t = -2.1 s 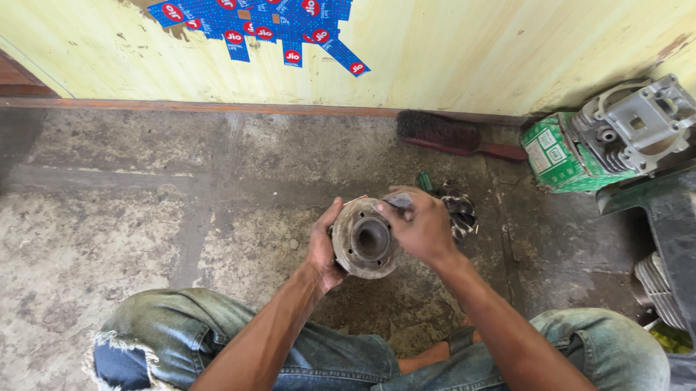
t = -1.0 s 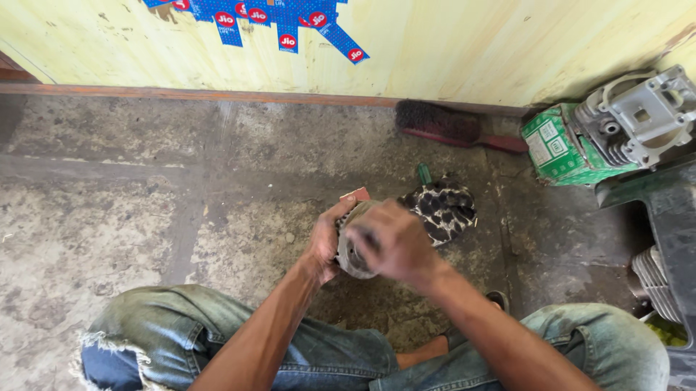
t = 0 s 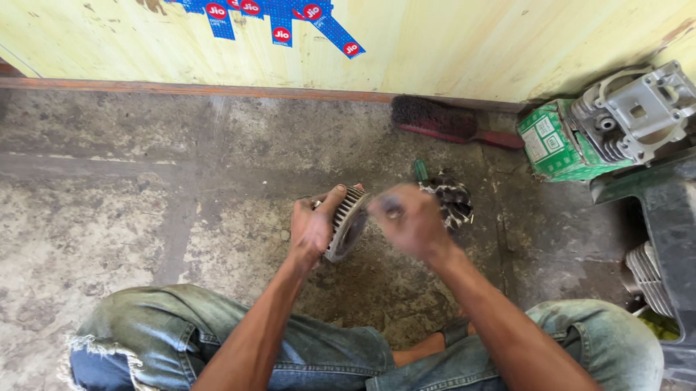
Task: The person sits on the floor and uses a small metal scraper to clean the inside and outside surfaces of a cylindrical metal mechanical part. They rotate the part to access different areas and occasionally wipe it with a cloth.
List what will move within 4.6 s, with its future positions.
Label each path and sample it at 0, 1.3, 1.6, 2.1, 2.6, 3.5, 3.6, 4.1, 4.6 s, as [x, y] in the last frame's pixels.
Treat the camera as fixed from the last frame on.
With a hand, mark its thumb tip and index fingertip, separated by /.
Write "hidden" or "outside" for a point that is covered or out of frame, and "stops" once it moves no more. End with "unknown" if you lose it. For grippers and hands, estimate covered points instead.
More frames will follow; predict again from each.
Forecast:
round finned metal cylinder head: [346, 223] [349, 219] [348, 214] [350, 221] [335, 205] [342, 204] [336, 201] [329, 195] [329, 195]
small flat metal scraper: [382, 205] [367, 213] [360, 217] [366, 215] [369, 213] [373, 210] [365, 222] [357, 233] [355, 236]
left hand: [341, 188]/[344, 204] [318, 181]/[355, 191] [315, 179]/[355, 190] [317, 182]/[358, 191] [297, 171]/[329, 178] [318, 182]/[323, 182] [308, 180]/[318, 178] [286, 176]/[313, 171] [286, 176]/[313, 170]
right hand: [372, 207]/[375, 207] [356, 218]/[356, 209] [356, 219]/[353, 216] [359, 217]/[357, 216] [367, 236]/[365, 240] [358, 212]/[367, 209] [350, 225]/[357, 234] [342, 235]/[348, 238] [343, 237]/[348, 241]

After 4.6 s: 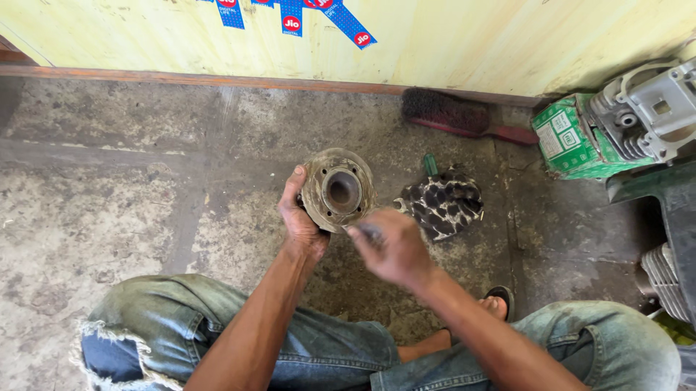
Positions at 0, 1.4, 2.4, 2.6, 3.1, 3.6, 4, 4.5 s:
round finned metal cylinder head: [338, 190] [350, 209] [346, 218] [349, 224] [350, 215] [348, 226] stops
small flat metal scraper: [364, 231] [375, 228] [381, 221] [377, 216] [379, 216] [363, 236] [370, 235] [363, 236]
left hand: [295, 169]/[323, 164] [330, 187]/[343, 188] [336, 180]/[329, 191] [346, 181]/[337, 186] [347, 185]/[341, 174] [360, 192]/[349, 185] stops
right hand: [351, 232]/[356, 236] [361, 233]/[366, 236] [374, 226]/[379, 222] [370, 221]/[368, 216] [376, 221]/[373, 216] [369, 243]/[374, 240] [373, 235]/[367, 232] [370, 241]/[364, 238]

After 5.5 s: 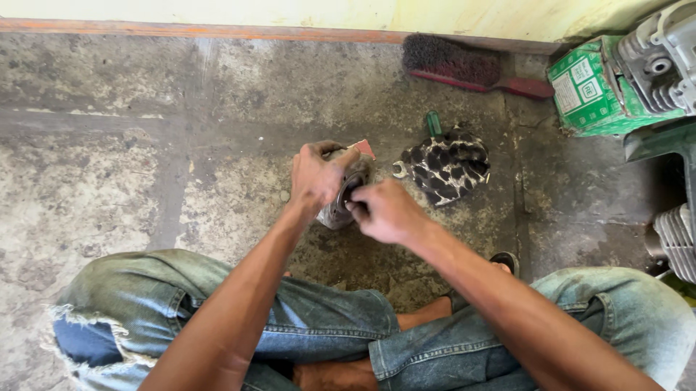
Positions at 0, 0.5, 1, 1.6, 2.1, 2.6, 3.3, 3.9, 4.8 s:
small flat metal scraper: [353, 203] [357, 208] [358, 187] [345, 199] [352, 184] [359, 202] stops
left hand: [354, 154]/[342, 147] [351, 156]/[342, 150] [330, 145]/[327, 148] [333, 149]/[325, 148] [339, 153]/[329, 149] [344, 155]/[334, 151] [341, 154]/[330, 150] [343, 154]/[333, 152] [348, 156]/[339, 153]
right hand: [359, 211]/[358, 213] [357, 214]/[355, 211] [364, 196]/[370, 198] [357, 216]/[357, 211] [362, 193]/[368, 187] [357, 207]/[356, 217] [380, 200]/[373, 192] [355, 211]/[358, 219] [358, 215]/[364, 227]

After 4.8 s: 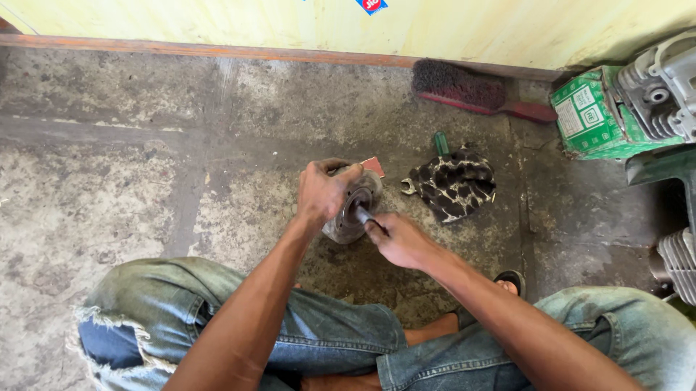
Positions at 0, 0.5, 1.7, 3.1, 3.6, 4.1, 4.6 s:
small flat metal scraper: [369, 219] [365, 219] [370, 203] [362, 211] [370, 210] [374, 207] [366, 207]
right hand: [368, 229]/[374, 241] [356, 223]/[366, 240] [381, 210]/[389, 208] [367, 224]/[364, 224] [371, 214]/[369, 216] [373, 206]/[372, 208] [369, 208]/[374, 203]

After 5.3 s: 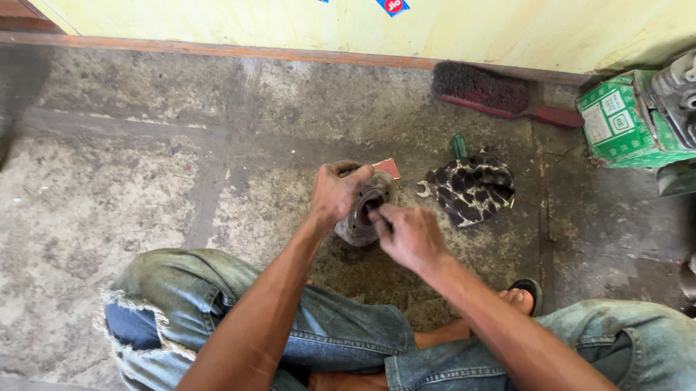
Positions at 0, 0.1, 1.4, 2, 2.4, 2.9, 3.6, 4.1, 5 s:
round finned metal cylinder head: [364, 209] [364, 210] [364, 207] [361, 201] [358, 203] [379, 182] [381, 173] [376, 175] [382, 181]
small flat metal scraper: [375, 213] [380, 219] [400, 198] [386, 206] [410, 192] [441, 173] [445, 176] [448, 174] [420, 171]
left hand: [370, 173]/[363, 170] [373, 172]/[360, 169] [376, 175]/[358, 171] [359, 168]/[354, 168] [368, 178]/[360, 165] [378, 223]/[412, 200] [394, 217]/[373, 144] [394, 209]/[377, 152] [331, 143]/[385, 154]
right hand: [377, 218]/[380, 215] [380, 228]/[380, 229] [402, 205]/[412, 211] [389, 213]/[393, 211] [402, 203]/[404, 208] [441, 177]/[447, 179] [444, 177]/[451, 178] [447, 176]/[452, 176] [413, 177]/[415, 179]

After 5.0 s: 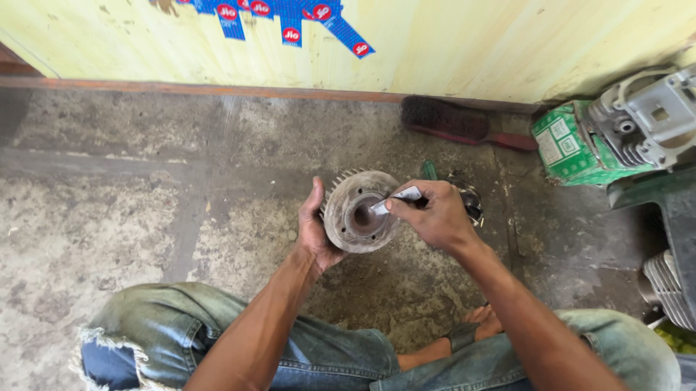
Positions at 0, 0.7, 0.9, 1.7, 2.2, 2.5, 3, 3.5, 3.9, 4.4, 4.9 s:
round finned metal cylinder head: [361, 211] [351, 203] [354, 197] [348, 199] [349, 199] [353, 197] [352, 199] [370, 219] [372, 222] [372, 224] [374, 230]
small flat metal scraper: [396, 201] [382, 204] [393, 199] [416, 186] [371, 211] [362, 221] [398, 188] [398, 190] [389, 198] [391, 200] [403, 184]
left hand: [310, 177]/[364, 185] [308, 176]/[351, 172] [310, 179]/[351, 178] [302, 178]/[343, 171] [300, 178]/[343, 170] [305, 178]/[352, 176] [305, 182]/[355, 179] [338, 182]/[370, 185] [343, 185]/[373, 183] [344, 189]/[368, 184] [350, 190]/[383, 201]
right hand: [390, 207]/[392, 209] [378, 202]/[380, 212] [397, 192]/[394, 197] [409, 182]/[405, 197] [364, 209]/[363, 218] [365, 209]/[364, 213] [393, 190]/[390, 194] [392, 191]/[397, 201] [388, 195]/[389, 200] [395, 191]/[394, 193] [386, 200]/[387, 200]

